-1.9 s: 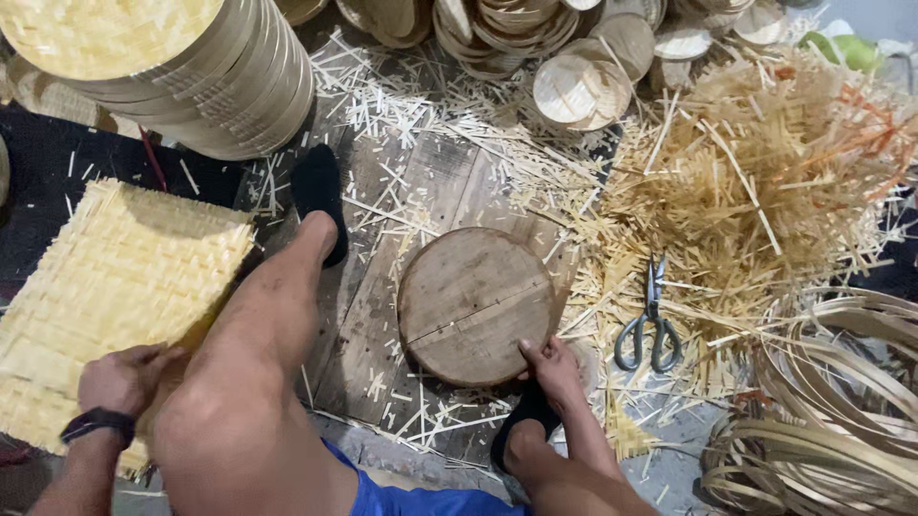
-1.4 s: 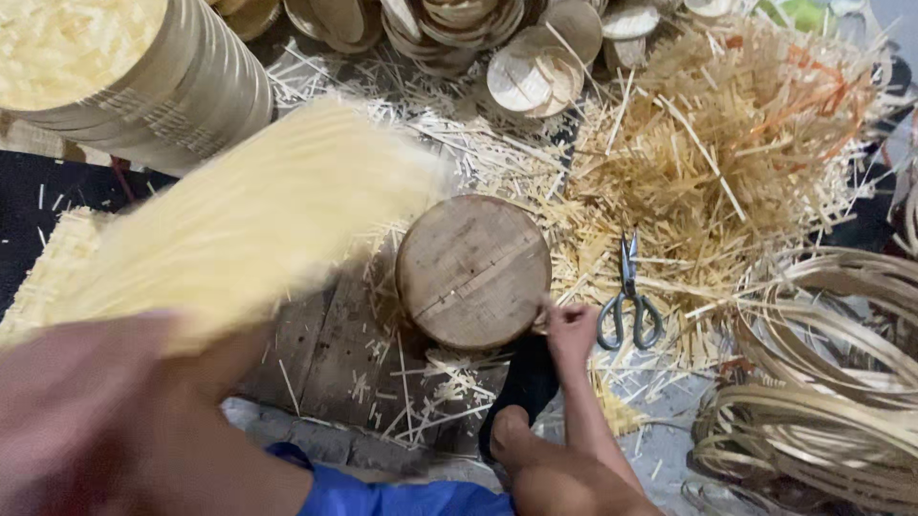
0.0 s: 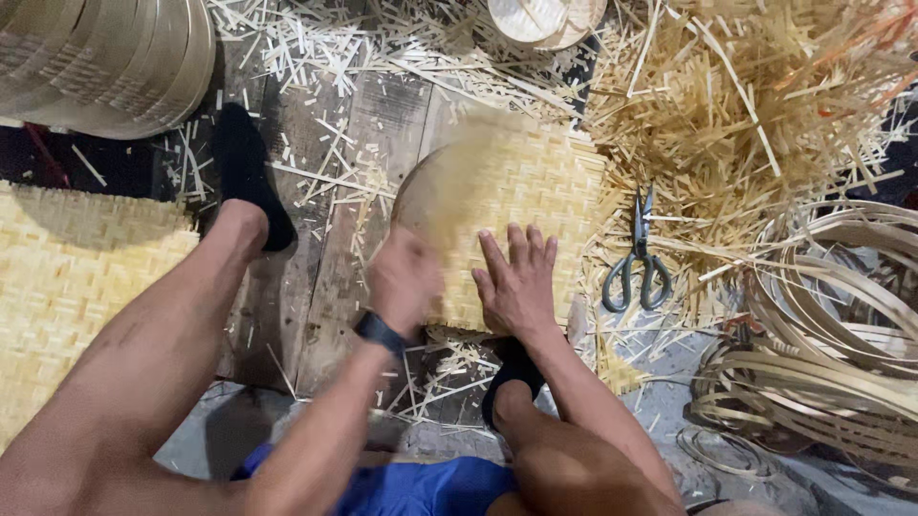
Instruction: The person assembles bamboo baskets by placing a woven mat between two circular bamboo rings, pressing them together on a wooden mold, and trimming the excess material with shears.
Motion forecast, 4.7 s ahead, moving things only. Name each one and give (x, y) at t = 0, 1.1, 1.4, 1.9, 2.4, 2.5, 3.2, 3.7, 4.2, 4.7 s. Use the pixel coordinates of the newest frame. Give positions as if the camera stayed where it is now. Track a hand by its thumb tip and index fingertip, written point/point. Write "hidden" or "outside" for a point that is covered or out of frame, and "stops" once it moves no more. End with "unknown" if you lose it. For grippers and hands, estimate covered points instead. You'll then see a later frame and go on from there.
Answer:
woven bamboo mat: (505, 215) (467, 227) (464, 230) (485, 242) stops
bamboo ring: hidden hidden hidden outside (776, 161) (667, 180) (567, 220) (541, 225) (514, 241) (479, 234)
left hand: (430, 252)/(422, 253) (396, 233)/(367, 234) (397, 239)/(367, 208) (382, 213)/(327, 172) (474, 153)/(527, 174) (424, 159)/(458, 205) (372, 171)/(377, 235) (383, 184)/(385, 225) (371, 199)/(394, 220) (386, 220)/(378, 203)
right hand: (479, 274)/(487, 237) (660, 285)/(684, 266) (822, 351)/(869, 364) outside outside outside/(894, 225) (814, 184)/(754, 231) (741, 191)/(712, 233) (668, 185)/(638, 217) (569, 250)/(577, 229)

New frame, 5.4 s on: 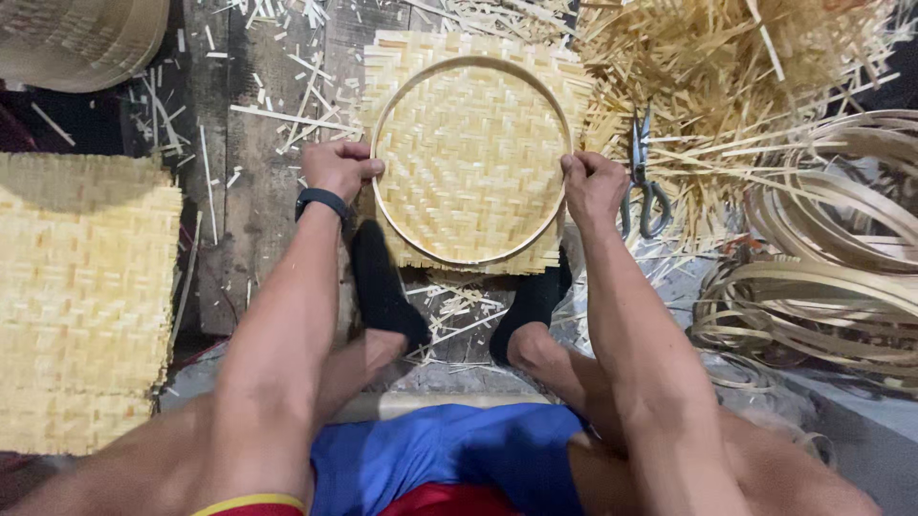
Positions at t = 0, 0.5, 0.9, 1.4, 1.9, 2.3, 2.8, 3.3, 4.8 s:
woven bamboo mat: (470, 155) (470, 155) (470, 155) (484, 143) (470, 151) (476, 160) (466, 168) (501, 153) (541, 168)
bamboo ring: (470, 161) (473, 165) (464, 167) (481, 156) (470, 153) (475, 161) (466, 169) (501, 154) (534, 167)
left hand: (378, 166)/(368, 153) (383, 171)/(375, 160) (370, 163)/(363, 155) (482, 56)/(484, 57) (478, 47)/(463, 66) (482, 47)/(460, 72) (429, 66)/(413, 101) (413, 87)/(417, 116) (363, 58)/(396, 74)
right hand: (569, 157)/(576, 155) (569, 160)/(573, 160) (560, 159)/(569, 153) (428, 251)/(424, 206) (500, 60)/(498, 72) (551, 84)/(541, 124) (546, 94)/(543, 137) (754, 156)/(769, 144) (716, 135)/(655, 126)

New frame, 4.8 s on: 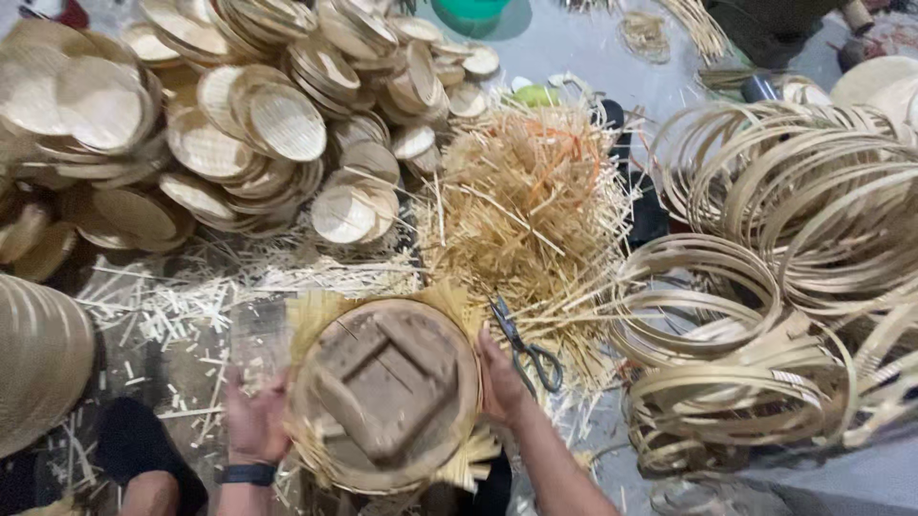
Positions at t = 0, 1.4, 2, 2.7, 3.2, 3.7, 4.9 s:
woven bamboo mat: (387, 394) (373, 428) (366, 413) (364, 418) (358, 429) (349, 425) (350, 424)
round wooden mold: (384, 391) (372, 427) (362, 412) (358, 417) (358, 424) stops
bamboo ring: (384, 394) (372, 427) (362, 412) (358, 417) (358, 424) stops
metal shears: (522, 347) (504, 369) (483, 420) (451, 385) (467, 399) (446, 383) (441, 388)
left hand: (231, 370)/(266, 366) (422, 417)/(369, 385) (412, 431)/(397, 381) (393, 459)/(400, 395) (367, 476)/(407, 421) (403, 447)/(372, 397) (421, 415)/(355, 382)
right hand: (484, 330)/(449, 337) (508, 395)/(530, 370) (477, 429)/(487, 403) (453, 392)/(467, 380) (469, 399)/(480, 397) (455, 396)/(468, 384) (450, 392)/(464, 370)

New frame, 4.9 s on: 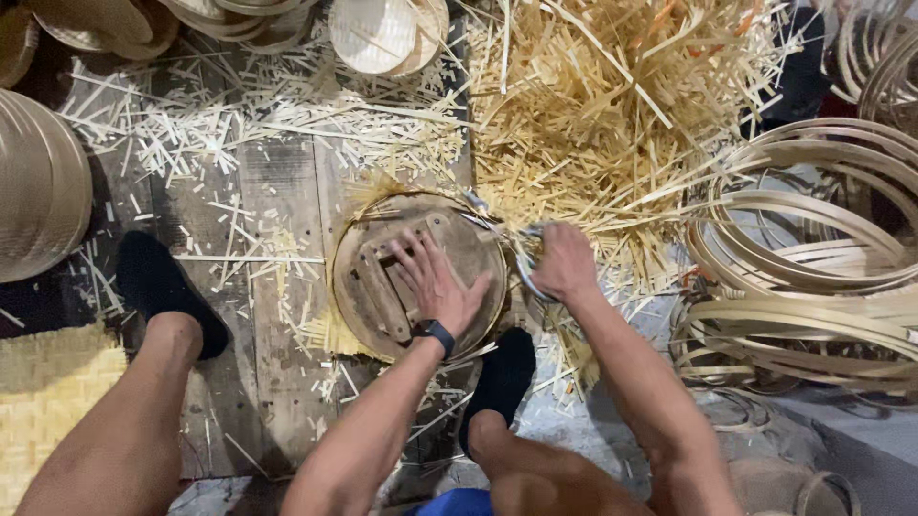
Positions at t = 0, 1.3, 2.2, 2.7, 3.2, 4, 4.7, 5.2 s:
metal shears: (514, 241) (532, 244) (534, 243) (533, 242) (531, 237) (512, 229) (517, 242) (573, 241)
left hand: (490, 276)/(420, 229) (450, 327)/(468, 262) (477, 315)/(447, 259) (457, 334)/(449, 274) (437, 351)/(456, 287) (470, 302)/(431, 237) (464, 311)/(436, 242) (482, 204)/(469, 198)
right hand: (526, 256)/(548, 234) (536, 255)/(562, 250) (542, 258)/(569, 244) (536, 254)/(559, 244) (535, 255)/(563, 240) (531, 237)/(546, 233) (523, 267)/(555, 261) (530, 278)/(543, 269)

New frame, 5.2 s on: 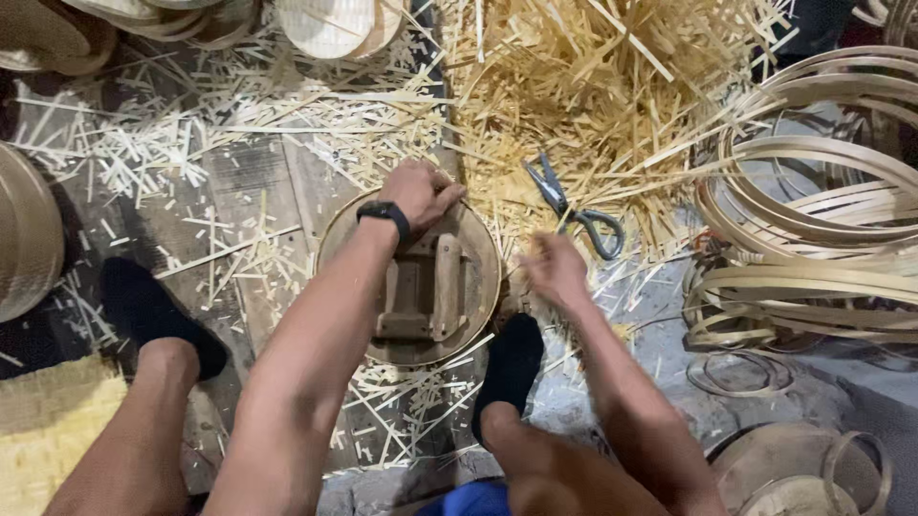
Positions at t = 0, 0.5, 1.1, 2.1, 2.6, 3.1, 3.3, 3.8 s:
woven bamboo mat: hidden hidden hidden hidden hidden (378, 200) (284, 209) (364, 246)
round wooden mold: (410, 278) (404, 277) (400, 278) (402, 246) (374, 242) (480, 286) (490, 295) (454, 267)
bamboo ring: (410, 278) (404, 277) (400, 278) (402, 246) (374, 242) (378, 200) (284, 209) (364, 246)
left hand: (460, 192)/(446, 185) (450, 187)/(430, 187) (326, 236)/(318, 238) (372, 324)/(370, 328) (327, 295)/(312, 294) (327, 275)/(306, 226) (146, 228)/(169, 217) (253, 200)/(268, 209)
right hand: (520, 261)/(534, 250) (488, 260)/(495, 265) (481, 289)/(485, 286) (478, 287)/(486, 291) (396, 272)/(411, 229) (535, 266)/(505, 255) (537, 284)/(500, 275) (503, 291)/(474, 290)

